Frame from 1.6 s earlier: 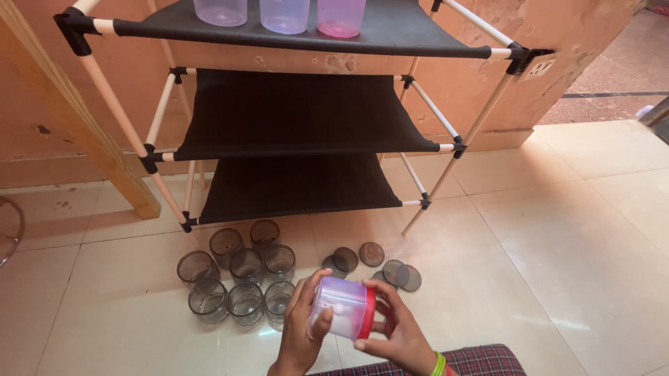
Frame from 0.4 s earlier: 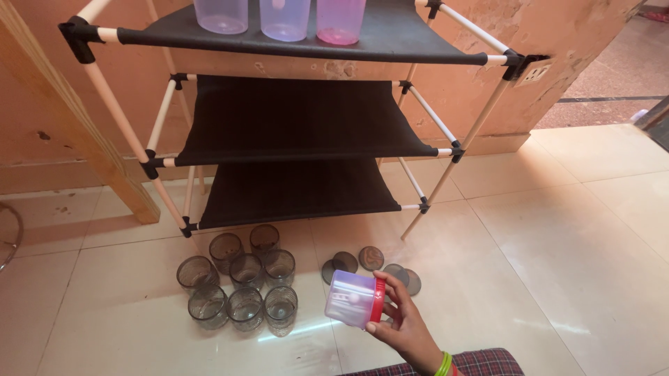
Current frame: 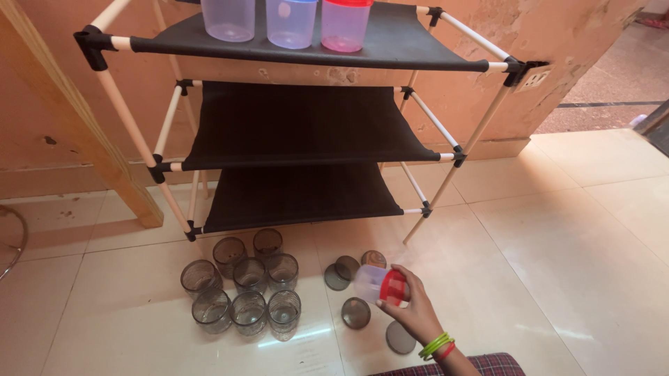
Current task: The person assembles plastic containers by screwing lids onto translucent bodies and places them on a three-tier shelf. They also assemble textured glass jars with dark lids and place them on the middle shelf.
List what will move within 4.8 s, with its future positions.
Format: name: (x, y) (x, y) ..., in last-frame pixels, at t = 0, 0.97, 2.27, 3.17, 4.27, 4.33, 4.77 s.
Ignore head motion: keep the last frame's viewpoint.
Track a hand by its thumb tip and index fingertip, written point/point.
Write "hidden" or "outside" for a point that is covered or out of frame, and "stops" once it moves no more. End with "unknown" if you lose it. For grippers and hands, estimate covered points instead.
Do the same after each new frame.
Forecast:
translucent plastic container with red lid: (379, 285) (391, 303) (346, 292) (343, 288) (348, 296) stops
left hand: (357, 356)/(345, 325) (349, 329)/(342, 306) (320, 275)/(335, 263) (319, 273)/(334, 261) (336, 300)/(328, 262) (343, 308)/(328, 261) (335, 304)/(329, 267)
right hand: (380, 305)/(395, 267) (388, 309)/(401, 283) (356, 330)/(356, 269) (358, 325)/(358, 270) (364, 329)/(364, 264) (369, 321)/(363, 264) (367, 330)/(367, 264)

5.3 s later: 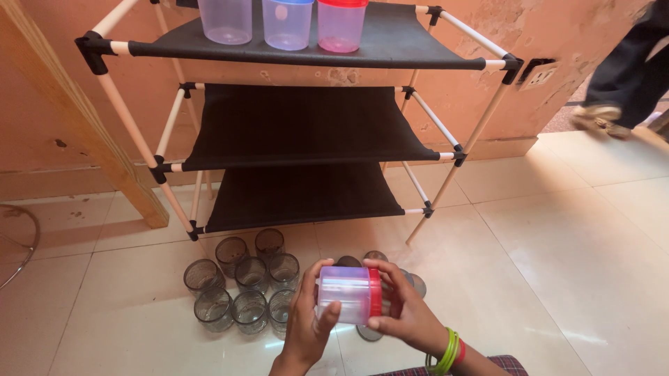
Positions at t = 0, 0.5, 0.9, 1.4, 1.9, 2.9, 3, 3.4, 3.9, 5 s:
left hand: (335, 302)/(328, 262) (333, 299)/(328, 263) (329, 290)/(334, 268) (325, 292)/(331, 269) (331, 300)/(328, 268) (329, 296)/(334, 273) (340, 312)/(329, 270) (323, 295)/(333, 274) (325, 294)/(333, 272) (323, 295)/(332, 266)
right hand: (370, 323)/(366, 262) (365, 328)/(366, 265) (360, 339)/(361, 275) (357, 341)/(359, 278) (358, 342)/(358, 275) (360, 340)/(362, 275) (369, 329)/(366, 267) (358, 347)/(357, 283) (359, 346)/(356, 283) (360, 337)/(362, 272)

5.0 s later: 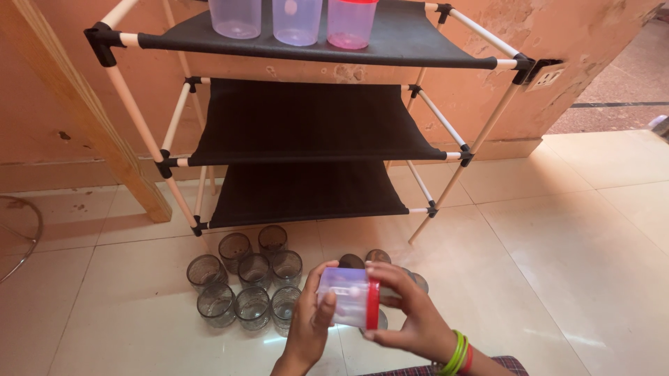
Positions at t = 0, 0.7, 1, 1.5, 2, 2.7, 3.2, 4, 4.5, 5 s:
translucent plastic container with red lid: (349, 299) (349, 259) (344, 261) (352, 262) (351, 262) (354, 256) (351, 260) (353, 269) (364, 215) (415, 65)
left hand: (329, 294)/(337, 265) (339, 287)/(320, 228) (318, 255)/(326, 224) (321, 254)/(338, 228) (319, 263)/(339, 225) (348, 281)/(327, 225) (360, 283)/(331, 230) (349, 275)/(341, 235) (356, 217)/(346, 190) (403, 63)/(395, 12)
right hand: (366, 337)/(367, 271) (373, 268)/(354, 222) (368, 299)/(350, 225) (379, 305)/(360, 232) (380, 302)/(363, 223) (385, 280)/(367, 214) (384, 288)/(366, 217) (376, 307)/(356, 228) (373, 235)/(387, 165) (424, 63)/(447, 4)

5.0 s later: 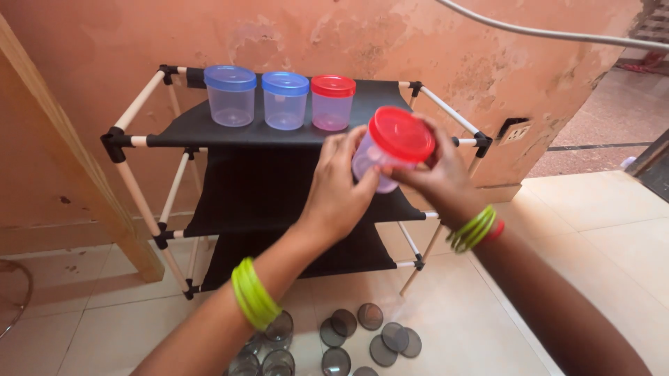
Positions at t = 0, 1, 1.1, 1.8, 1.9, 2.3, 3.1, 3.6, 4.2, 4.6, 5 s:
translucent plastic container with red lid: (391, 148) (384, 99) (383, 99) (379, 122) stops
dark round jar lid: (365, 372) (365, 372) (365, 372) (365, 372) (365, 372) (365, 372) (365, 372) outside outside outside (322, 336)
left hand: (373, 167)/(364, 127) (379, 112)/(358, 78) (378, 112)/(358, 79) (372, 144)/(367, 101) (371, 163)/(366, 118) (347, 274)/(337, 230) outside outside outside outside outside/(276, 359)
right hand: (390, 169)/(409, 116) (376, 107)/(403, 76) (376, 108)/(405, 74) (397, 128)/(408, 97) (394, 144)/(401, 114) (359, 264)/(358, 241) outside/(357, 364) outside outside/(348, 369) (365, 349)/(334, 346) (341, 306)/(332, 291)

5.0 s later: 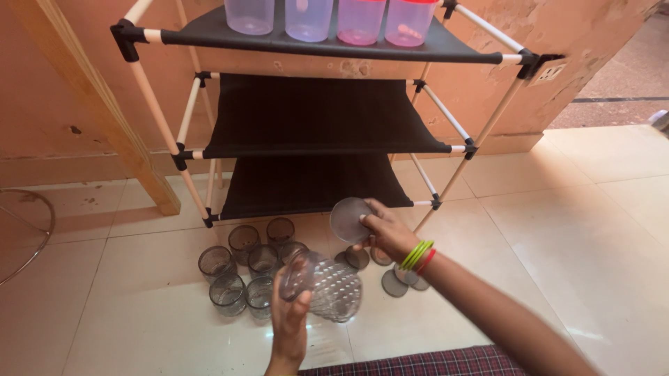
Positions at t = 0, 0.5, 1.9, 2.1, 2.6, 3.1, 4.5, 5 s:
textured glass jar: (322, 286) (383, 273) (397, 282) stops
dark round jar lid: (352, 220) (378, 218) (387, 228) stops
left hand: (308, 294)/(299, 262) (382, 276)/(367, 232) (398, 296)/(378, 240) (397, 299)/(379, 243) (400, 302)/(384, 252) (405, 309)/(385, 252) (404, 309)/(391, 254) (396, 304)/(387, 253)
right hand: (362, 216)/(352, 205) (387, 207)/(372, 194) (391, 220)/(386, 214) (383, 215)/(395, 210) (392, 221)/(387, 208) (390, 224)/(376, 216) (385, 218)/(385, 211) (381, 216)/(390, 211)

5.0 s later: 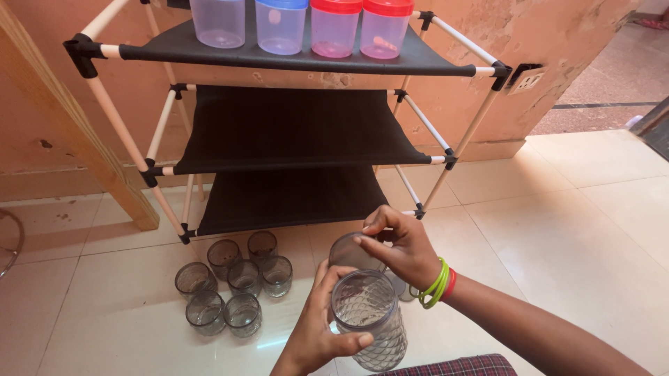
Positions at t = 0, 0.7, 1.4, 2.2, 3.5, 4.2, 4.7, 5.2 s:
textured glass jar: (369, 317) (367, 317) (364, 313) (363, 322) (360, 323) (331, 314) (324, 315) (317, 336)
dark round jar lid: (356, 255) (356, 259) (352, 252) (353, 257) (355, 257) (340, 254) (338, 253) (332, 281)
left hand: (368, 336)/(362, 276) (375, 336)/(364, 278) (365, 332)/(356, 274) (364, 344)/(361, 282) (358, 347)/(357, 280) (332, 338)/(334, 274) (323, 352)/(328, 277) (310, 362)/(324, 304)
right hand: (355, 238)/(365, 233) (361, 251)/(349, 241) (359, 238)/(363, 231) (355, 243)/(368, 236) (355, 238)/(364, 231) (349, 247)/(337, 232) (346, 246)/(330, 225) (351, 272)/(345, 258)

